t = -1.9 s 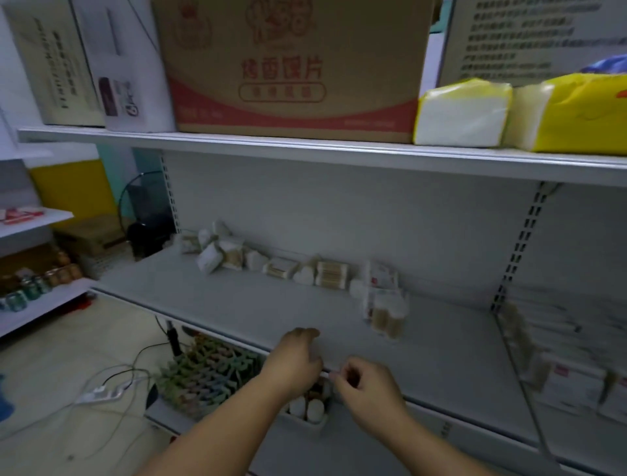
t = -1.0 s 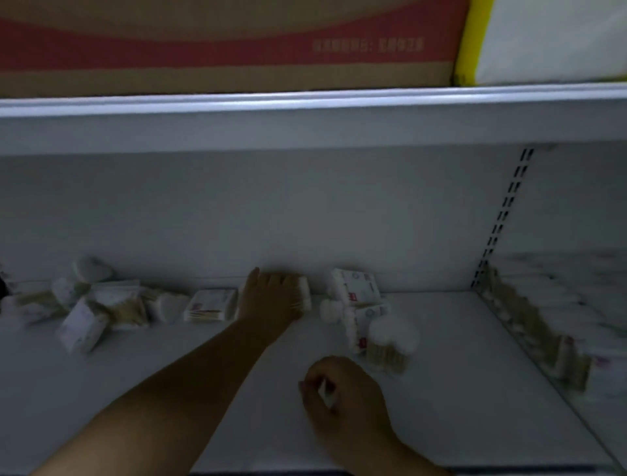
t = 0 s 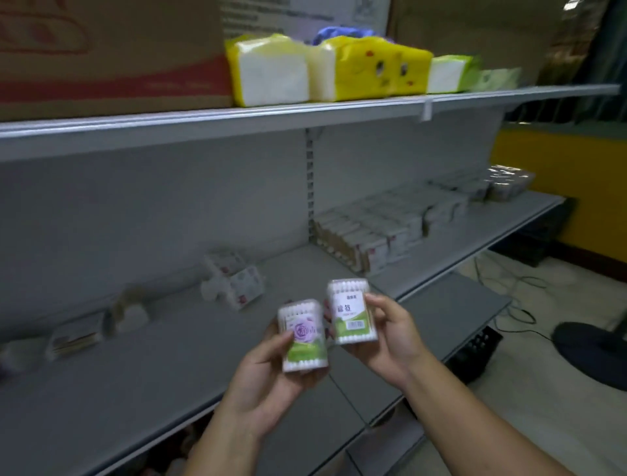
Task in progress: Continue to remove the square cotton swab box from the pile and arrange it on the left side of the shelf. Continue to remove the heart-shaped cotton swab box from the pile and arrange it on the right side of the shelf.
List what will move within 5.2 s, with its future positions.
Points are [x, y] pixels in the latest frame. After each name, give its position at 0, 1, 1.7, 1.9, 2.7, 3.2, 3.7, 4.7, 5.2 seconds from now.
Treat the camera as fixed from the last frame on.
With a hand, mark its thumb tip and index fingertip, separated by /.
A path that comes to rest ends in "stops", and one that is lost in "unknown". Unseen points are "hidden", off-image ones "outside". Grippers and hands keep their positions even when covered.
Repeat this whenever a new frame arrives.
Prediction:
heart-shaped cotton swab box: [303, 336] [541, 232] [492, 202] [480, 199] stops
heart-shaped cotton swab box: [351, 311] [571, 237] [502, 201] [492, 195] stops
square cotton swab pack: [244, 287] [244, 287] [244, 287] [244, 287] [244, 287] [244, 287] [244, 287] [246, 273] [381, 259]
square cotton swab pack: [226, 264] [226, 264] [226, 264] [226, 264] [226, 264] [226, 264] [226, 264] [260, 244] [401, 245]
left hand: [307, 344]/[314, 309] [561, 237]/[538, 222] [502, 204]/[484, 194] [483, 197]/[470, 188] [491, 203]/[467, 194] [425, 231]/[397, 213] [334, 328]/[288, 312] [235, 265]/[224, 266] [378, 254]/[369, 240]
right hand: [354, 297]/[328, 296] [583, 220]/[560, 227] [502, 201]/[500, 197] [496, 195]/[489, 193] [502, 198]/[503, 200] [452, 247]/[428, 237] [350, 316]/[314, 293] [264, 249]/[266, 238] [398, 249]/[395, 236]

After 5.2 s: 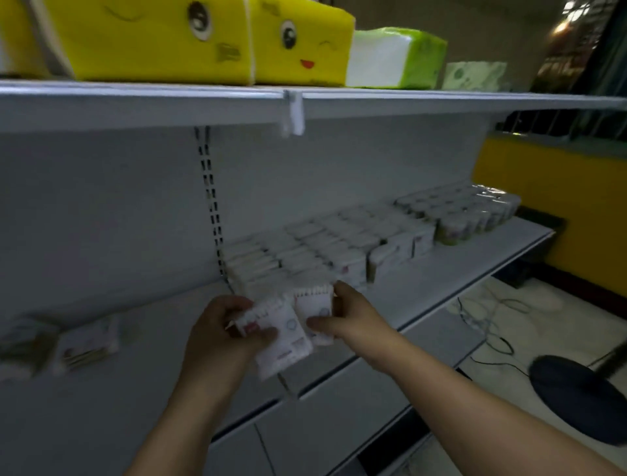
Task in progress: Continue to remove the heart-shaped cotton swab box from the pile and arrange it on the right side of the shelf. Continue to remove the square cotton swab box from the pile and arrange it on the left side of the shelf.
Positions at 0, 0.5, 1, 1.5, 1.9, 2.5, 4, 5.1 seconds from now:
square cotton swab pack: [277, 336] [378, 272] [372, 278] hidden hidden hidden [363, 282] [363, 282]
square cotton swab pack: [313, 312] [392, 269] [385, 270] hidden hidden hidden [389, 268] [389, 268]
heart-shaped cotton swab box: outside outside outside outside outside outside [562, 322] [525, 220]
heart-shaped cotton swab box: [25, 348] [25, 348] [25, 348] [25, 348] [25, 348] [11, 367] [589, 330] [529, 211]
left hand: [271, 330]/[255, 309] [374, 262]/[363, 254] [358, 281]/[357, 237] [339, 262]/[315, 221] [82, 402]/[66, 374] outside [625, 349]/[528, 314] [535, 228]/[518, 216]
right hand: [306, 321]/[309, 296] [392, 276]/[390, 242] [389, 271]/[379, 253] [351, 268]/[335, 249] [125, 415]/[106, 394] outside [586, 337]/[612, 296] [531, 217]/[532, 204]

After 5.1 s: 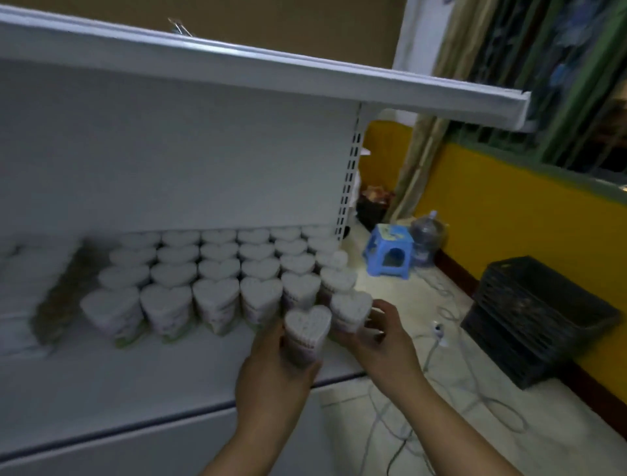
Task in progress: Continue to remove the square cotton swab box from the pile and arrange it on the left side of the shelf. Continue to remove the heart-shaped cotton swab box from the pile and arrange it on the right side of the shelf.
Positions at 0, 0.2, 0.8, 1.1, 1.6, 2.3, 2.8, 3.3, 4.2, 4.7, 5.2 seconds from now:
square cotton swab pack: outside outside outside outside outside outside outside outside outside outside [4, 363]
left hand: [320, 358]/[300, 322] [320, 343]/[287, 303] [282, 367]/[257, 340] outside unknown
right hand: [335, 330]/[361, 302] [336, 326]/[353, 300] [385, 326]/[375, 313] outside outside outside outside outside outside outside outside/[20, 322]

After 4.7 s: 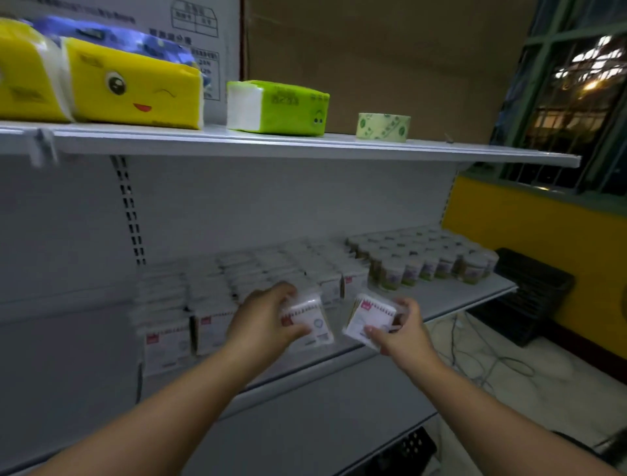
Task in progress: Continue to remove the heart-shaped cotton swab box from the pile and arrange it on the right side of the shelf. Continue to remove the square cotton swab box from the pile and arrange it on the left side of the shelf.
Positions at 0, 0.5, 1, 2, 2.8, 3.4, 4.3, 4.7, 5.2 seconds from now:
square cotton swab pack: [308, 322] [340, 292] [337, 296] hidden hidden hidden hidden [336, 297] [336, 297]
square cotton swab pack: [372, 319] [379, 290] [359, 292] hidden hidden hidden hidden [364, 289] [364, 289]
square cotton swab pack: outside outside outside outside outside outside outside [42, 469] [165, 360]
square cotton swab pack: outside outside outside outside outside outside outside outside [227, 356]
left hand: [312, 327]/[298, 292] [348, 281]/[337, 260] [346, 293]/[331, 260] outside outside outside outside outside/[70, 438] [161, 365]/[157, 345]
right hand: [364, 328]/[387, 302] [378, 292]/[384, 269] [364, 298]/[366, 273] outside outside outside outside [134, 445]/[155, 448] [233, 352]/[235, 332]

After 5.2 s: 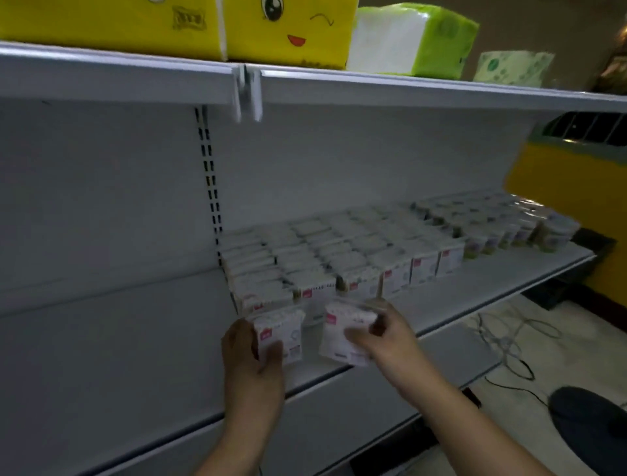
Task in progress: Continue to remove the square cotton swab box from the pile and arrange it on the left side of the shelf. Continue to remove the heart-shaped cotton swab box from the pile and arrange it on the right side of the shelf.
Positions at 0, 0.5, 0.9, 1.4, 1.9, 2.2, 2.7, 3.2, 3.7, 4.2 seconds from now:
square cotton swab pack: [348, 333] [312, 313] [322, 315] stops
left hand: [274, 340]/[264, 319] [278, 336]/[253, 296] [279, 352]/[216, 319] outside outside outside outside outside outside outside
right hand: [348, 328]/[349, 308] [327, 318]/[326, 298] [323, 308]/[324, 276] outside outside outside outside outside outside outside

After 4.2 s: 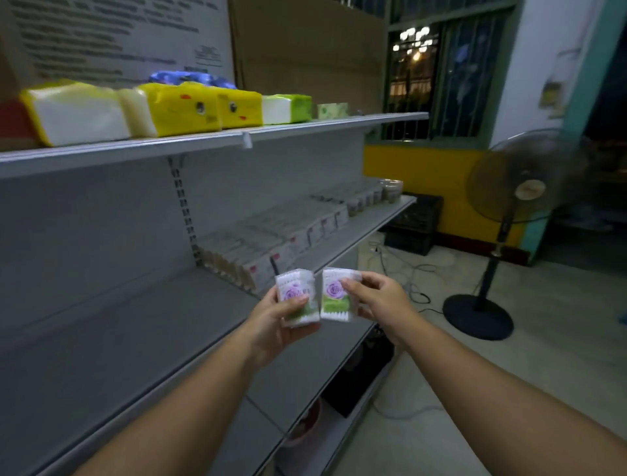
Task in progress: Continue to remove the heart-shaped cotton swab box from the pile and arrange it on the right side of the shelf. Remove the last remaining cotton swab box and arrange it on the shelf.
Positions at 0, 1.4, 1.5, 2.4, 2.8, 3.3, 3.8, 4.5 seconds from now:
heart-shaped cotton swab box: [339, 294] [410, 203] [403, 199] [389, 190] hidden hidden hidden hidden
heart-shaped cotton swab box: [297, 297] [390, 207] [387, 203] [374, 201] hidden hidden hidden hidden
left hand: [312, 304]/[310, 283] [398, 212]/[386, 199] [392, 208]/[384, 194] [384, 203]/[368, 197] [380, 198]/[355, 189] [304, 265]/[268, 261] [199, 342]/[155, 355] outside
right hand: [341, 286]/[340, 282] [407, 203]/[409, 195] [400, 200]/[402, 194] [393, 188]/[384, 189] [381, 184]/[369, 181] [335, 241]/[309, 229] [209, 322]/[165, 316] outside

